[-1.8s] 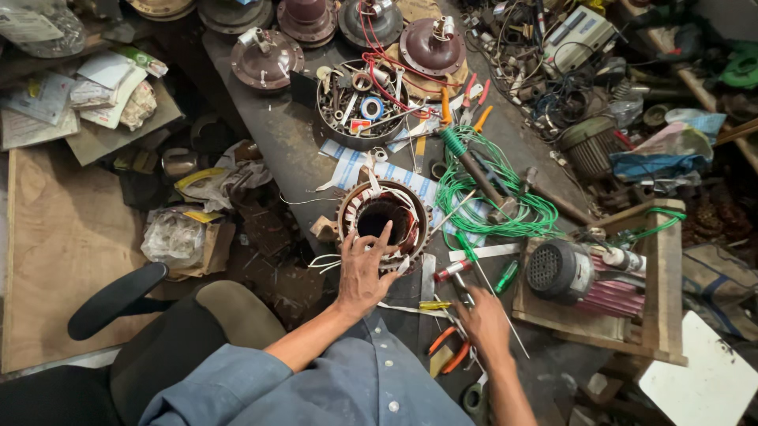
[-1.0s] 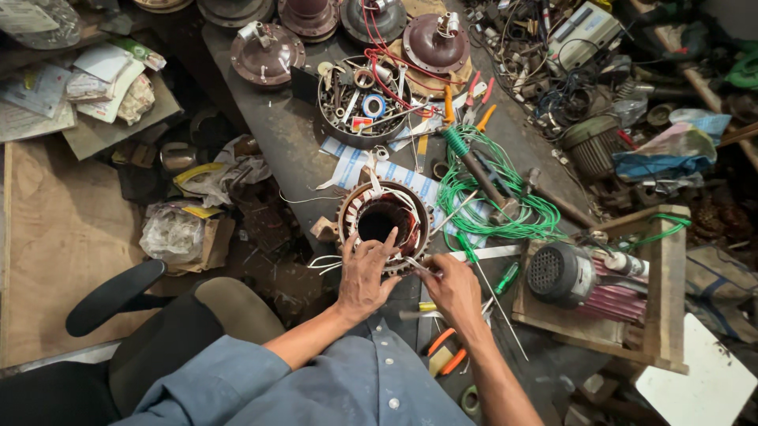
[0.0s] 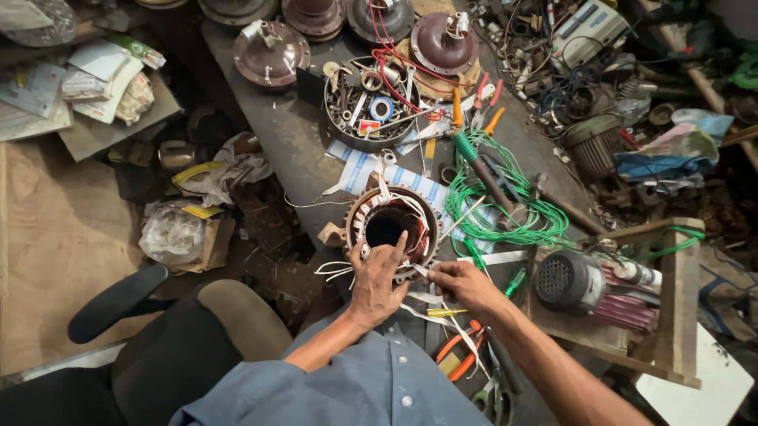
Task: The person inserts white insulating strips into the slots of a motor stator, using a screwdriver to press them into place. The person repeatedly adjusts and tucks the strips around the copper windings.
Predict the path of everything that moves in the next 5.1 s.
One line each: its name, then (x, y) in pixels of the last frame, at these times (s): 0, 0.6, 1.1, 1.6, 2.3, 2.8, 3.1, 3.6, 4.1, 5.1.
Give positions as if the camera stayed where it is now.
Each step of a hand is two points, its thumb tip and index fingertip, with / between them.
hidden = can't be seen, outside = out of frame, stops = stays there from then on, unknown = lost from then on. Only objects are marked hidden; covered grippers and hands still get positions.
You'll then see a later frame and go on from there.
white insulating tape strip: (422, 271) (400, 294) (403, 288) (410, 260) (400, 319) (402, 323) (402, 324) (404, 266) (452, 330) (448, 307)
left hand: (408, 284)/(403, 233) (374, 296)/(392, 240) (376, 294)/(388, 237) (389, 283)/(390, 231) (388, 277)/(374, 194) (382, 279)/(383, 201) (382, 278)/(382, 201) (394, 273)/(401, 233) (404, 315)/(426, 299) (401, 320)/(421, 316)
right hand: (429, 274)/(426, 288) (409, 306)/(408, 320) (413, 294)/(409, 309) (408, 261)/(407, 263) (394, 258)/(396, 250) (396, 257)/(399, 248) (391, 257)/(394, 251) (405, 266)/(408, 262) (502, 366)/(494, 354) (496, 324)/(500, 326)

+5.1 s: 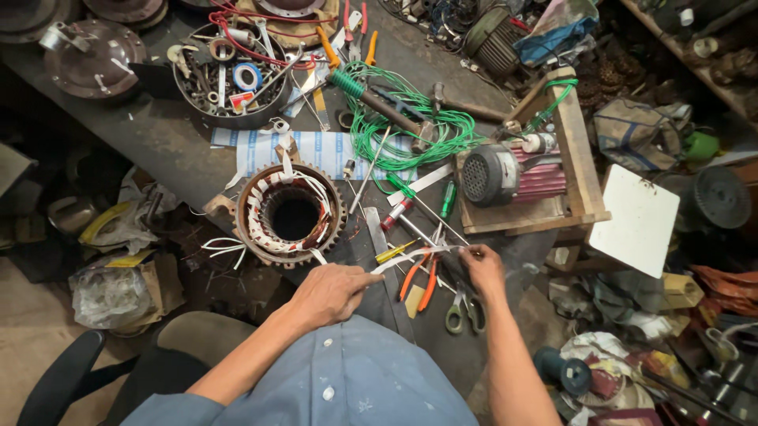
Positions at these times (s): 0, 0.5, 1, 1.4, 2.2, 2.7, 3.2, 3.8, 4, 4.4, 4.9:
white insulating tape strip: (405, 258) (401, 266) (410, 269) (413, 272) (404, 257) (403, 245) (384, 258) (395, 267) (386, 275) (371, 271) (372, 274)
left hand: (356, 293)/(375, 281) (359, 296)/(372, 292) (364, 296)/(376, 289) (366, 295)/(378, 287) (366, 296)/(379, 288) (379, 285)/(377, 254) (377, 281)/(373, 282) (378, 295)/(375, 291) (378, 294)/(375, 289) (377, 293)/(375, 292) (374, 289)/(367, 291)
right hand: (463, 251)/(468, 251) (453, 240)/(460, 237) (450, 236)/(453, 235) (449, 234)/(453, 234) (442, 228)/(448, 229) (409, 245)/(405, 245) (380, 262)/(377, 264) (440, 234)/(436, 221) (398, 262)/(392, 255) (386, 267)/(381, 270) (386, 270)/(387, 271)

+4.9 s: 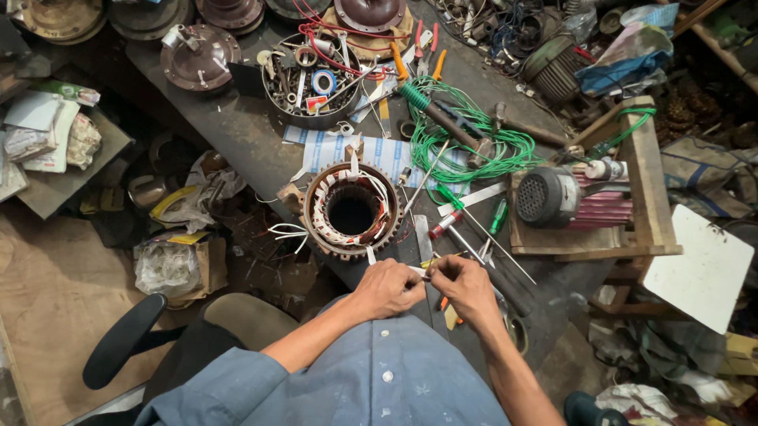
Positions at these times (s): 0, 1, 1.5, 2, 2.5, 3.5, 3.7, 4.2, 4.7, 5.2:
white insulating tape strip: (420, 273) (424, 273) (425, 271) (422, 270) (427, 272) (459, 258) (442, 273) (428, 269) (462, 274) (382, 263)
left hand: (422, 286)/(414, 288) (422, 288)/(414, 286) (423, 286)/(417, 286) (420, 285)/(415, 286) (423, 284)/(419, 289) (421, 289)/(417, 288) (421, 290)/(418, 290) (426, 290)/(419, 291) (426, 303)/(441, 292) (428, 318)/(431, 311)
right hand: (434, 272)/(433, 274) (431, 269)/(431, 275) (434, 271)/(427, 265) (431, 272)/(427, 263) (437, 275)/(445, 261) (514, 244)/(509, 237) (516, 253)/(520, 240) (437, 286)/(428, 272) (497, 248)/(499, 233) (396, 296)/(390, 258)

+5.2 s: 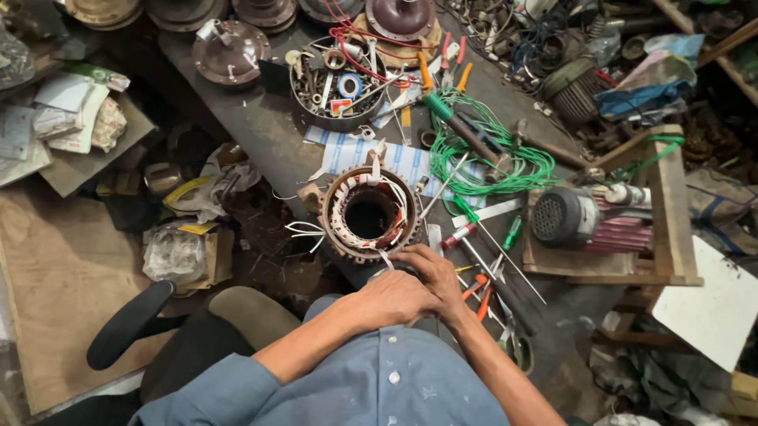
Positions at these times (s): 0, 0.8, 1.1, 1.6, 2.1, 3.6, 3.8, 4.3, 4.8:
white insulating tape strip: (386, 260) (390, 236) (392, 237) (386, 240) (384, 233) (419, 272) (418, 276) (417, 306) (417, 288)
left hand: (427, 319)/(430, 312) (381, 241)/(381, 200) (386, 246)/(379, 197) (382, 245)/(377, 197) (378, 240)/(378, 194) (411, 257)/(402, 260) (411, 261)/(401, 265) (410, 267)/(399, 270) (407, 269)/(394, 276)
right hand: (398, 293)/(395, 255) (399, 227)/(399, 223) (397, 229)/(398, 227) (391, 228)/(392, 227) (390, 229)/(391, 228) (435, 263)/(438, 255) (433, 261)/(431, 257) (436, 267)/(430, 265) (424, 272)/(417, 264)

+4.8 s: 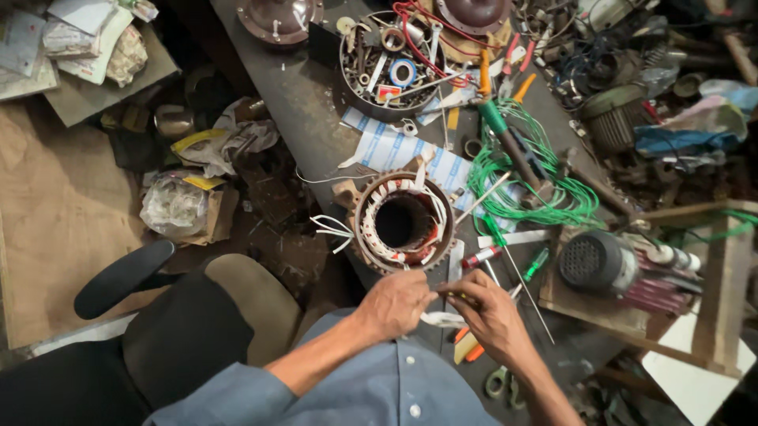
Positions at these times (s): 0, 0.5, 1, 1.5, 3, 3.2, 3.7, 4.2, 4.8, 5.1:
white insulating tape strip: (441, 318) (422, 264) (398, 274) (396, 273) (400, 270) (401, 269) (403, 269) (407, 267) (404, 273) (431, 268)
left hand: (435, 296)/(420, 300) (432, 299)/(417, 304) (431, 321)/(430, 312) (429, 318)/(431, 308) (421, 318)/(417, 303) (421, 316)/(416, 302) (420, 316)/(413, 302) (416, 310)/(407, 297) (412, 282)/(411, 263) (420, 275)/(419, 252)
right hand: (450, 302)/(444, 291) (460, 283)/(448, 270) (430, 238)/(413, 233) (414, 245)/(405, 241) (400, 234)/(408, 233) (394, 229)/(403, 230) (402, 238)/(407, 240) (406, 235)/(406, 234) (415, 241)/(400, 241) (414, 240)/(406, 238)

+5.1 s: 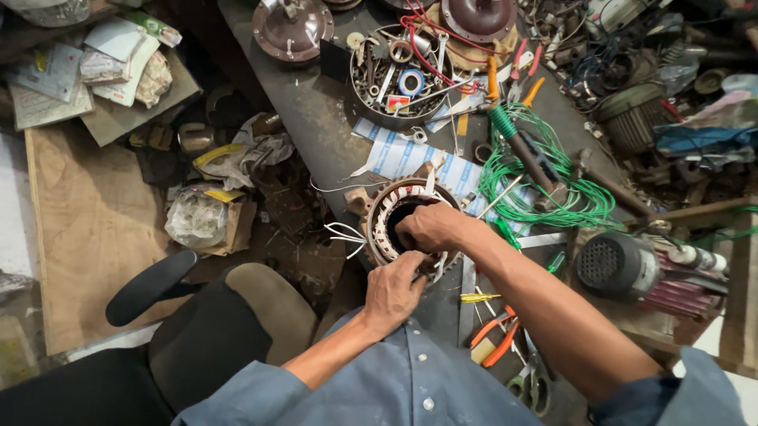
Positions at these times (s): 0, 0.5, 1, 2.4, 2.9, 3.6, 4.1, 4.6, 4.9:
white insulating tape strip: (436, 270) (444, 257) (443, 270) (391, 229) (405, 244) (441, 238) (445, 236) (420, 210) (407, 220)
left hand: (425, 277)/(424, 254) (426, 279)/(441, 268) (422, 288)/(436, 288) (412, 259)/(420, 244) (427, 244)/(414, 213) (456, 222)/(444, 201) (459, 226)/(456, 211) (418, 194)/(424, 183) (393, 214)/(388, 170)
right hand: (419, 244)/(411, 242) (421, 240)/(411, 240) (418, 241)/(405, 237) (424, 271)/(429, 258) (437, 280)/(441, 274) (438, 269)/(457, 240) (444, 264)/(463, 227) (425, 248)/(430, 231) (424, 248)/(429, 238)

